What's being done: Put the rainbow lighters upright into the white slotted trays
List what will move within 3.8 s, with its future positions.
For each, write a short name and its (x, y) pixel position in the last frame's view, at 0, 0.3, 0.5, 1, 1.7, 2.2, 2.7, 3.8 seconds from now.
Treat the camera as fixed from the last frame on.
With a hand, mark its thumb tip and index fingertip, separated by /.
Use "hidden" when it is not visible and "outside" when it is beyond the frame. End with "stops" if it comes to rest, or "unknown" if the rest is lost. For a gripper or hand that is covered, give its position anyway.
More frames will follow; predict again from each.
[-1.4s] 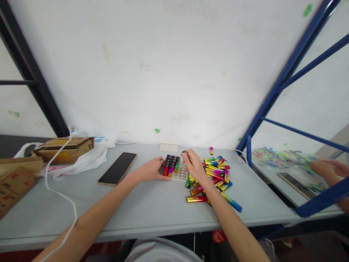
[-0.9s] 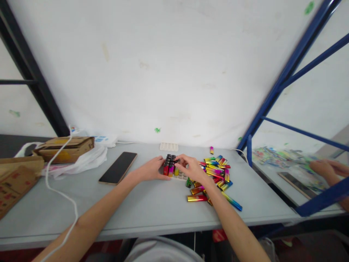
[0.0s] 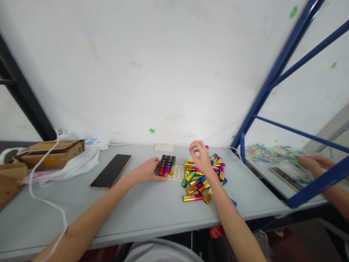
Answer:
magenta and gold lighter: (207, 148) (207, 148) (206, 148) (203, 142) (179, 159) (183, 158) hidden (172, 170)
right hand: (191, 150)/(189, 150) (203, 141)/(203, 143) (206, 147)/(208, 147) (201, 138)/(200, 142) (179, 148)/(180, 162) (182, 150)/(183, 161) unknown

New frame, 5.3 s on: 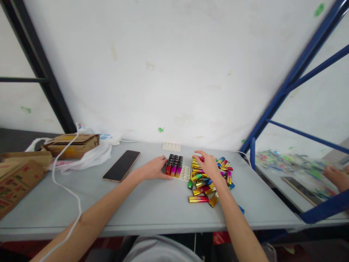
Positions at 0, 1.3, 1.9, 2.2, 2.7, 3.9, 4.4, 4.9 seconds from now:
red and gold lighter: (201, 159) (195, 160) (193, 156) (191, 158) (186, 161) stops
silver and gold lighter: hidden hidden hidden hidden hidden (196, 163) (199, 159) (196, 156)
right hand: (195, 156)/(194, 155) (189, 156)/(194, 165) (189, 155)/(189, 159) (185, 158)/(188, 165) (186, 164)/(185, 164) (197, 163)/(197, 164) (196, 152)/(199, 160) (191, 152)/(195, 162)

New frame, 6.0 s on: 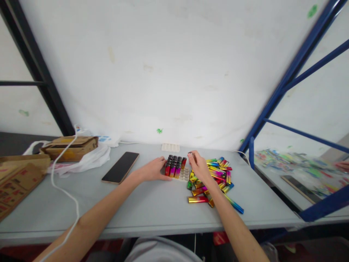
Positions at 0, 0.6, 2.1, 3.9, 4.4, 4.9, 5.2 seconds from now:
silver and gold lighter: (194, 157) (184, 164) (184, 165) (184, 165) (184, 165) hidden hidden
gold metallic lighter: hidden hidden (194, 162) hidden (192, 161) (183, 167) (184, 164)
right hand: (188, 155)/(187, 158) (184, 161)/(182, 161) (196, 163)/(195, 163) unknown

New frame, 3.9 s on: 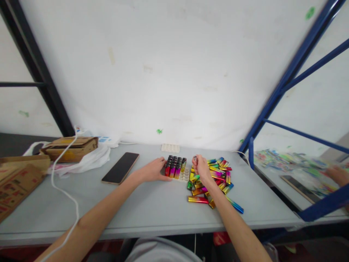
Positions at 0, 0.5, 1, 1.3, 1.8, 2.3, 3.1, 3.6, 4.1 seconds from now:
gold metallic lighter: hidden (192, 161) (183, 168) stops
blue and gold lighter: hidden hidden hidden hidden hidden hidden (196, 166) (198, 157) (200, 157)

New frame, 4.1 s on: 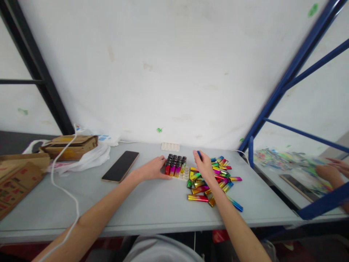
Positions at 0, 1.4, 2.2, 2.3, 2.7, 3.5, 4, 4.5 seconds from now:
blue and gold lighter: (200, 156) (191, 160) (183, 169) stops
green and gold lighter: hidden hidden hidden hidden hidden (195, 160) (199, 159) (203, 157)
right hand: (194, 151)/(197, 161) (185, 159)/(184, 160) (182, 164)/(182, 163) (182, 165)/(182, 164) (190, 161)/(189, 163) (195, 162)/(195, 163) (194, 156)/(194, 160) (197, 153)/(202, 164)

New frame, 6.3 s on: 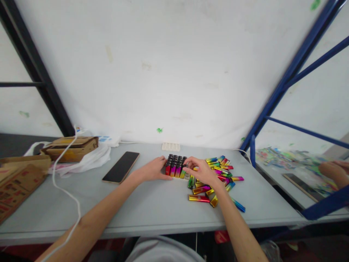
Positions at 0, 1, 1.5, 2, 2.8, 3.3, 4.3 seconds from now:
right hand: (184, 168)/(184, 166) (186, 165)/(185, 162) (201, 155)/(200, 157) (202, 158)/(199, 160) (197, 162)/(195, 161) (196, 155)/(199, 163) (197, 156)/(202, 165)

